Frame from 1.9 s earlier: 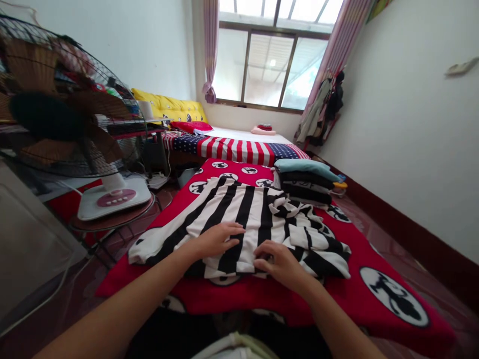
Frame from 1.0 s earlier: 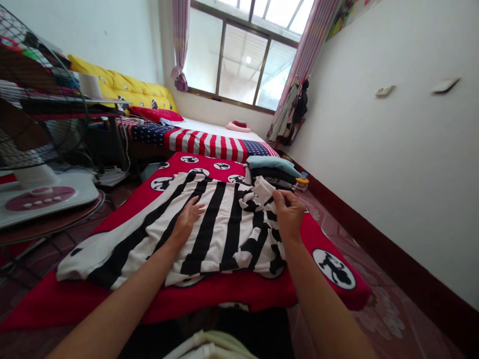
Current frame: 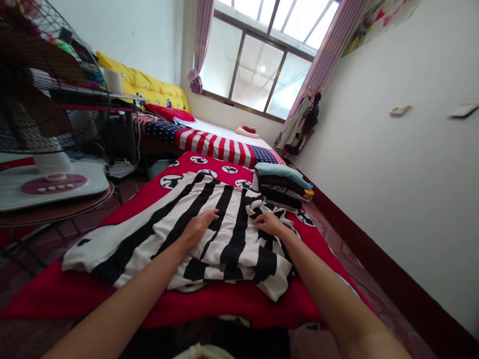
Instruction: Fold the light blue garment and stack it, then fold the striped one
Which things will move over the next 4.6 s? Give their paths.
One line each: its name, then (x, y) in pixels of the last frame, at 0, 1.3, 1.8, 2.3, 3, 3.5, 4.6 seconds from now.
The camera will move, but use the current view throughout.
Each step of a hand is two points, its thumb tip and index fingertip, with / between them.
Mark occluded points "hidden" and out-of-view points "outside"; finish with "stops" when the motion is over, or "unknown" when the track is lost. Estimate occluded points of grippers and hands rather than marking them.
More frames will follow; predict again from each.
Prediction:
black and white striped garment: (210, 231) (210, 232) (214, 226) (220, 221) (222, 225) (220, 228) (212, 223)
left hand: (213, 212)/(219, 211) (218, 225)/(221, 218) (195, 183)/(195, 179) unknown
right hand: (258, 224)/(254, 224) (234, 206)/(238, 199) (234, 207)/(237, 199) (234, 207)/(238, 198) (232, 206)/(237, 198) (233, 206)/(237, 199) (238, 227)/(235, 226)

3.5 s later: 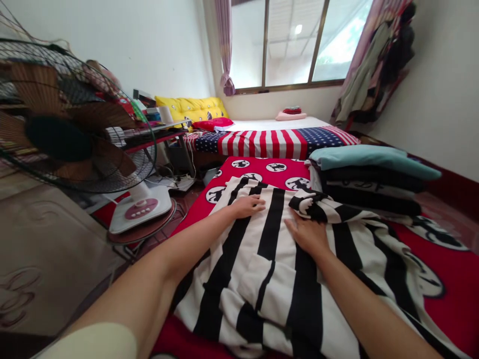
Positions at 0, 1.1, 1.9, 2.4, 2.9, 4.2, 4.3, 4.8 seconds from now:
black and white striped garment: (275, 251) (261, 257) (293, 311) (275, 264) (281, 263) (280, 236) (281, 234) (287, 242)
left hand: (262, 208)/(263, 201) (257, 284)/(263, 261) (256, 338)/(269, 282) (235, 327)/(263, 308) (236, 299)/(239, 286) (220, 222)/(215, 221) (218, 223)/(213, 221) (271, 283)/(279, 260)
right hand: (287, 220)/(292, 208) (301, 263)/(296, 256) outside unknown

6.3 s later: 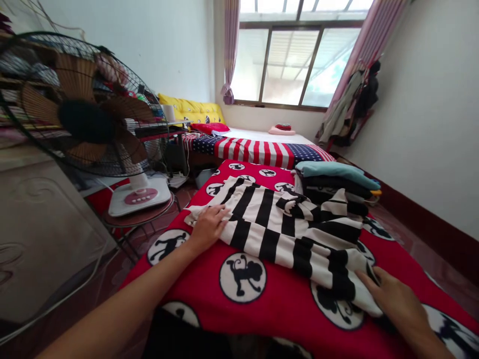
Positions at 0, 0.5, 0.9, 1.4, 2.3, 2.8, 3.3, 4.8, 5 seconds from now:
black and white striped garment: (278, 225) (274, 223) (279, 221) (280, 220) (269, 223) (273, 221) (276, 223) stops
left hand: (226, 221)/(230, 210) (215, 206)/(219, 205) (222, 208)/(229, 202) (216, 224)/(234, 220) (289, 258)/(297, 247) (289, 259)/(297, 247) (290, 259)/(297, 248) (256, 208)/(256, 203) (270, 188)/(270, 184)
right hand: (358, 271)/(367, 274) (307, 239)/(306, 240) (311, 239)/(311, 241) (349, 287)/(325, 261) (351, 216)/(348, 216) (367, 189)/(373, 194) (418, 161)/(427, 157) (343, 250)/(350, 251) (354, 242)/(350, 236)

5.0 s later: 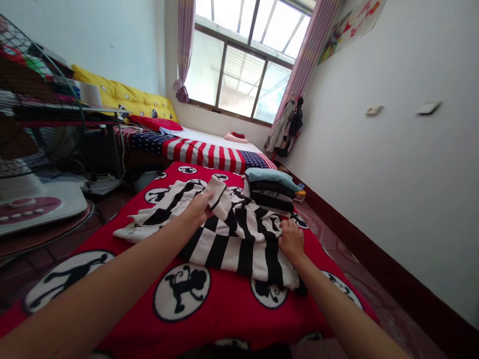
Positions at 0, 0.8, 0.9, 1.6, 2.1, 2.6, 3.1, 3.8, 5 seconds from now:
left hand: (216, 193)/(217, 188) (194, 181)/(195, 177) (180, 196)/(179, 192) (168, 212)/(165, 195) (223, 239)/(223, 226) (184, 222)/(187, 212) (174, 222)/(179, 212) (157, 249)/(173, 232) (156, 243)/(168, 237)
right hand: (283, 233)/(281, 229) (251, 239)/(257, 228) (249, 246)/(254, 237) (268, 264)/(262, 265) (245, 247)/(247, 232) (246, 246)/(247, 231) (257, 255)/(262, 238) (303, 286)/(304, 282) (293, 272)/(296, 258)

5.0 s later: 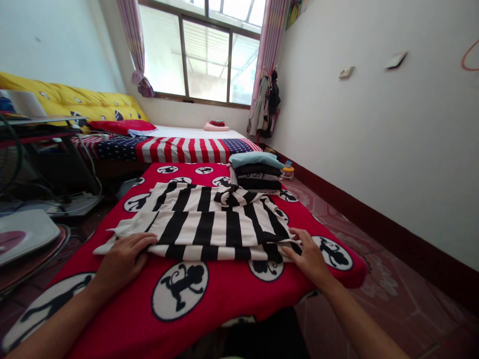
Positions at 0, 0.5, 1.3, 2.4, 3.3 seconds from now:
black and white striped garment: (205, 221) (205, 221) (204, 218) (196, 249) (201, 253)
left hand: (145, 251)/(156, 242) (145, 252)/(158, 241) (146, 243)/(160, 240) (202, 239)/(208, 234) (195, 228)/(203, 224)
right hand: (286, 245)/(288, 231) (283, 232)/(278, 231) (265, 244)/(250, 239) (215, 225)/(215, 207) (257, 214)/(263, 220)

